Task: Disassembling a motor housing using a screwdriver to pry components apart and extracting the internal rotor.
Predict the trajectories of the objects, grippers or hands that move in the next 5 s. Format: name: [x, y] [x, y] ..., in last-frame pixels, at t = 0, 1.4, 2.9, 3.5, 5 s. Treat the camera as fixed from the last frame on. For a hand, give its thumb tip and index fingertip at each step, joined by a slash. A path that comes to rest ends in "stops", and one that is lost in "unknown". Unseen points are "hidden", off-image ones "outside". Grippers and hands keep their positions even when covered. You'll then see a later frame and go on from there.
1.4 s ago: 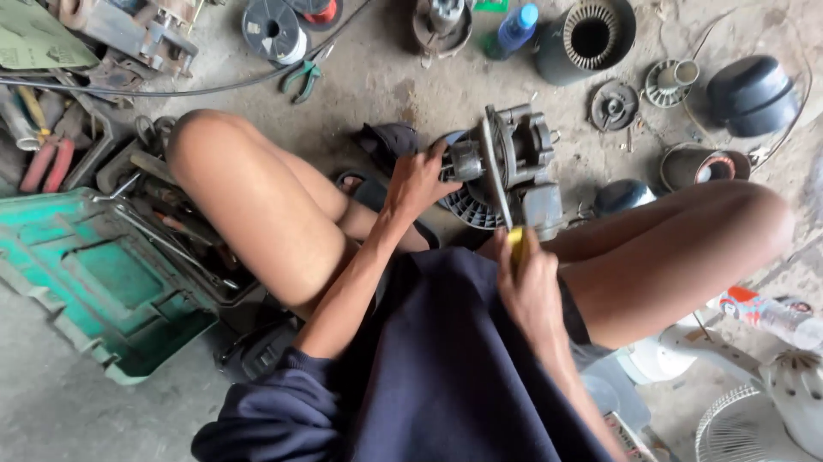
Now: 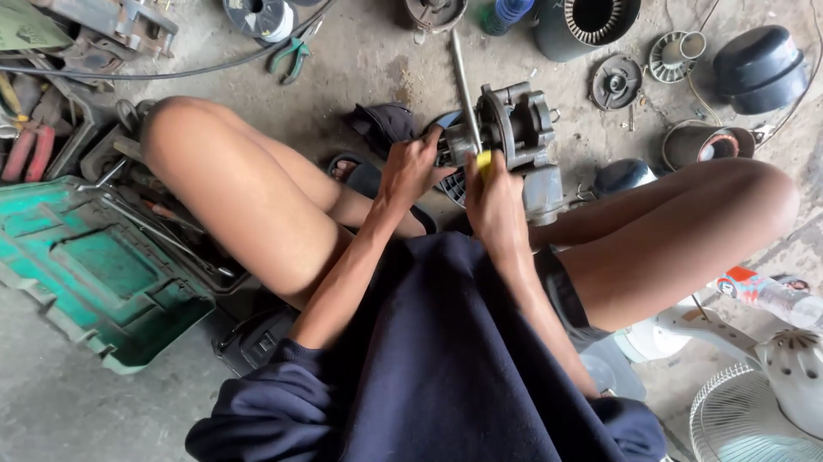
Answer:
yellow-handled metal file: [473, 126] [475, 154] [472, 180] [474, 171] [479, 155]
left hand: [455, 161]/[439, 124] [462, 156]/[442, 122] [473, 165]/[442, 134] stops
right hand: [467, 165]/[482, 173] [469, 184]/[481, 192] [465, 201]/[479, 208] [463, 202]/[476, 211] [467, 184]/[479, 190]

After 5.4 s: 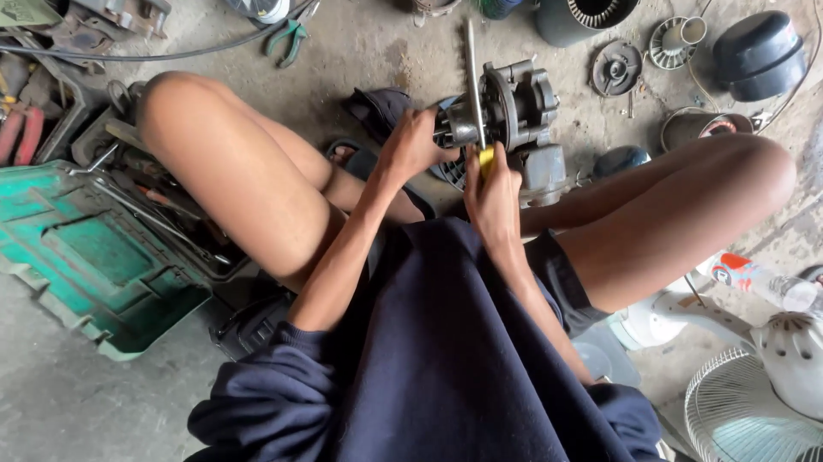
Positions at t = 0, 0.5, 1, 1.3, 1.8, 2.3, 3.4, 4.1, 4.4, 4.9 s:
yellow-handled metal file: [480, 118] [474, 162] [477, 98] [486, 108] [492, 145] [493, 131] [500, 163] [506, 138] [500, 131] [490, 132]
left hand: [483, 153]/[446, 117] [479, 157]/[447, 117] [477, 156]/[446, 116] [474, 151]/[444, 111] [461, 149]/[441, 111] [449, 147]/[437, 112] [473, 158]/[452, 127] [472, 152]/[453, 116] [469, 154]/[452, 119] [463, 152]/[446, 115]
right hand: [473, 161]/[478, 173] [466, 182]/[478, 191] [465, 146]/[477, 154] [474, 148]/[482, 163] [484, 175]/[494, 197] [484, 165]/[494, 185] [506, 193]/[505, 217] [512, 168]/[518, 195] [503, 161]/[509, 185] [496, 163]/[501, 187]

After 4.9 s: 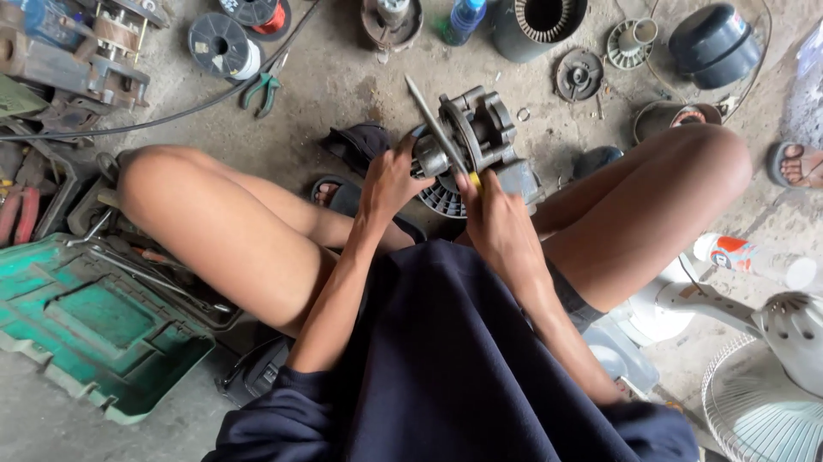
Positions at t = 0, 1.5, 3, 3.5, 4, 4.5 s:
yellow-handled metal file: [451, 151] [449, 178] [430, 168] [430, 130] [439, 184] [444, 178]
right hand: [461, 180]/[471, 201] [450, 194]/[462, 209] [433, 192]/[442, 204] [437, 170]/[446, 185] [444, 209]/[453, 220] [444, 203]/[454, 212]

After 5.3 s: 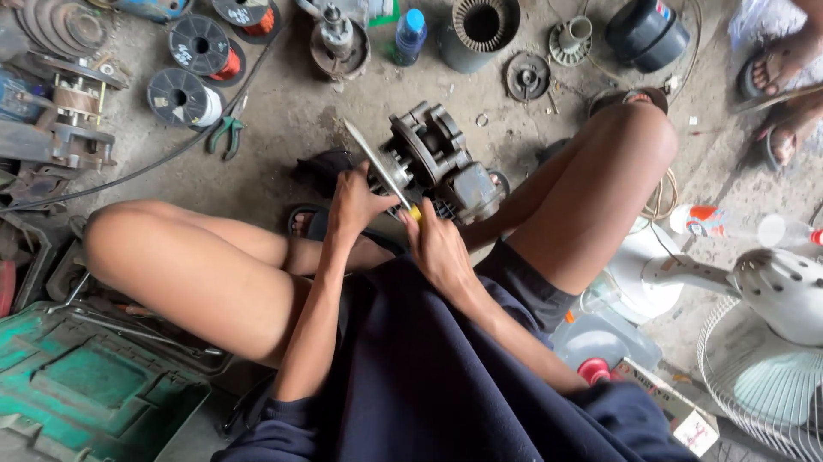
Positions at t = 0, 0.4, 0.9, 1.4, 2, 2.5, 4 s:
yellow-handled metal file: [392, 186] [391, 184] [373, 149] [377, 158] [390, 187] [402, 192] [409, 208]
left hand: [396, 196]/[373, 179] [393, 196]/[372, 179] [387, 194]/[371, 181] [385, 201]/[369, 178] [395, 207]/[364, 180] [398, 204]/[371, 179] [353, 172]/[352, 168]
right hand: [400, 212]/[414, 220] [396, 207]/[410, 216] [390, 188]/[403, 199] [390, 193]/[403, 204] [398, 216]/[410, 224] [409, 225]/[419, 232] [419, 237]/[429, 247]

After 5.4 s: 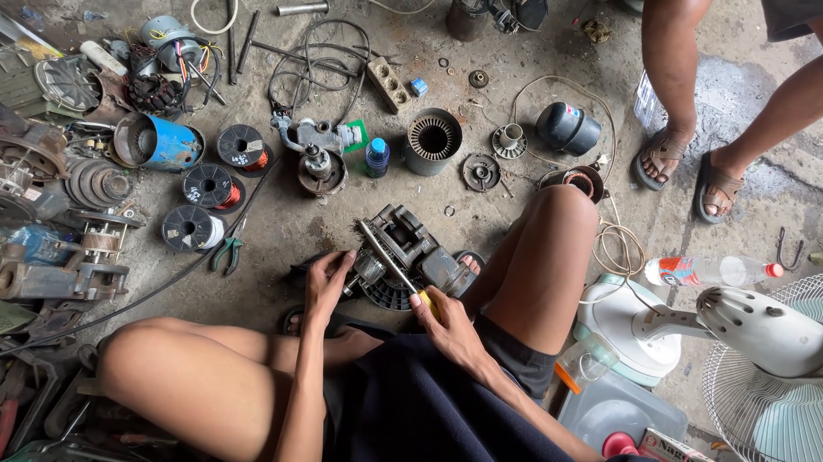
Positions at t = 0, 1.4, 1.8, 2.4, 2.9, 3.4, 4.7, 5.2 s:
left hand: [353, 254]/[357, 259] [365, 257]/[371, 270] [365, 258]/[368, 273] [383, 281]/[353, 254] [382, 278]/[355, 258] [362, 262]/[355, 258] [349, 251]/[366, 270] [366, 263]/[369, 274]

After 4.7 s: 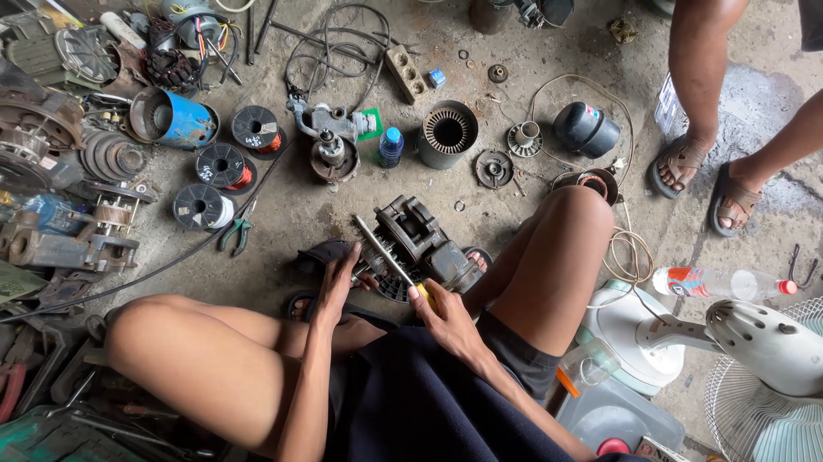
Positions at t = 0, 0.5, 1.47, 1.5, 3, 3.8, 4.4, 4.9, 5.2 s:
left hand: [359, 243]/[374, 263] [375, 256]/[377, 267] [376, 257]/[367, 247] [377, 258]/[367, 246] [388, 276]/[374, 254] [393, 271]/[371, 259] [391, 271]/[369, 253] [385, 270]/[366, 253] [381, 272]/[366, 254]

